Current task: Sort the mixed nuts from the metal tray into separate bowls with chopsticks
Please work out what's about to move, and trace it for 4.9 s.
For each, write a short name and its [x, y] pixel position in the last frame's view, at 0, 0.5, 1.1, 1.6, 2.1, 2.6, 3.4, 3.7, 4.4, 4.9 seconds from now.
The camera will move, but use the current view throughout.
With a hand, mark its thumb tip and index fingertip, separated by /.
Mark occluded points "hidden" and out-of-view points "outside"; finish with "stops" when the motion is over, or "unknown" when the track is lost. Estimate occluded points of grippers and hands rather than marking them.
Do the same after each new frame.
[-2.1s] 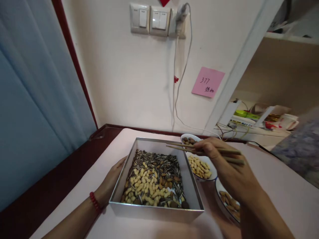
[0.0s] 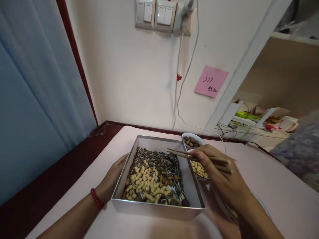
pair of wooden chopsticks: [197, 158] [174, 157] [251, 148] [254, 149] [195, 158] [184, 158] [188, 165] [189, 160] [185, 162] [184, 162]
right hand: [199, 153]/[192, 158] [173, 151]/[174, 162] [251, 141]/[238, 144] [258, 142]/[243, 142] [193, 153]/[191, 162] [186, 153]/[186, 164] [186, 159]/[189, 171] [189, 156]/[188, 167] [184, 155]/[186, 166] [184, 156]/[186, 167]

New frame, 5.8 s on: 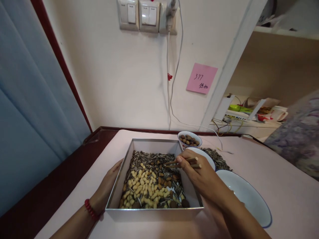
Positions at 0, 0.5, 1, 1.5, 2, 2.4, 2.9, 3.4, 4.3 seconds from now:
pair of wooden chopsticks: [179, 163] [250, 149] [251, 148] [177, 159] [176, 159] [242, 151] [255, 146] [180, 159] [224, 151]
right hand: [178, 156]/[182, 167] [249, 140]/[234, 143] [254, 140]/[234, 141] [176, 153]/[180, 165] [178, 151]/[177, 161] [243, 143]/[228, 146] [260, 139]/[243, 140] [179, 153]/[181, 164] [224, 143]/[213, 147]

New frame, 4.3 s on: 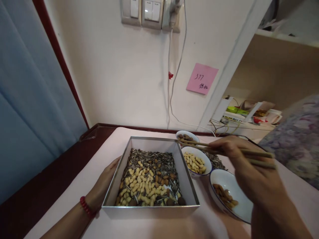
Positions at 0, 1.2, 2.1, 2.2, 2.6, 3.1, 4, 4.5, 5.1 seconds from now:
pair of wooden chopsticks: [223, 151] [188, 161] [268, 142] [267, 143] [233, 154] [175, 164] [176, 165] [191, 158] [249, 143]
right hand: [223, 143]/[212, 147] [184, 154]/[186, 166] [270, 132]/[253, 136] [273, 132]/[256, 138] [236, 145]/[221, 148] [175, 157]/[176, 168] [176, 156]/[177, 169] [195, 150]/[188, 157] [254, 134]/[243, 138]

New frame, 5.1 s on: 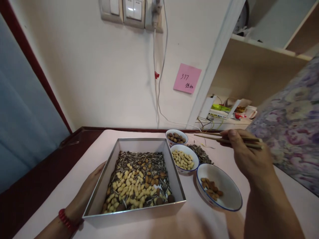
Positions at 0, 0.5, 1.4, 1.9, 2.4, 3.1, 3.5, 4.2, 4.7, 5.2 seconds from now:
pair of wooden chopsticks: [227, 138] [188, 157] [165, 166] [214, 145] [228, 142] [175, 164] [179, 162] [228, 139] [187, 159] [175, 164]
right hand: [230, 130]/[222, 134] [190, 148]/[182, 155] [167, 158]/[167, 170] [219, 135]/[208, 141] [234, 132]/[220, 137] [174, 155]/[179, 169] [179, 151]/[178, 165] [232, 129]/[223, 134] [186, 150]/[183, 162] [172, 155]/[177, 169]

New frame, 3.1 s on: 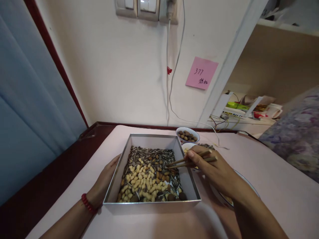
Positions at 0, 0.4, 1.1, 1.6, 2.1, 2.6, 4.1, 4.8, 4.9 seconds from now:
pair of wooden chopsticks: [189, 161] [194, 159] [250, 139] [203, 157] [189, 161] [190, 161] [195, 163] [233, 155] [268, 152]
right hand: [188, 151]/[193, 166] [194, 148]/[192, 162] [257, 128]/[244, 132] [202, 148]/[198, 159] [186, 152]/[191, 166] [187, 151]/[193, 166] [189, 154]/[194, 168] [242, 145]/[226, 153] [277, 139]/[252, 145]

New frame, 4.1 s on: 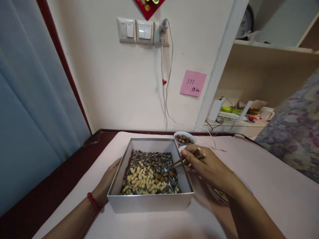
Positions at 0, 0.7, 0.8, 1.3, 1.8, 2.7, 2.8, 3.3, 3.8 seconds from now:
pair of wooden chopsticks: [186, 159] [214, 148] [240, 143] [238, 136] [183, 157] [180, 159] [185, 156] [249, 137] [223, 136]
right hand: [181, 150]/[187, 163] [219, 139]/[210, 147] [243, 132]/[230, 140] [244, 127]/[231, 134] [184, 150]/[182, 161] [180, 150]/[180, 160] [188, 146]/[185, 156] [251, 127]/[242, 133] [224, 128]/[212, 133]

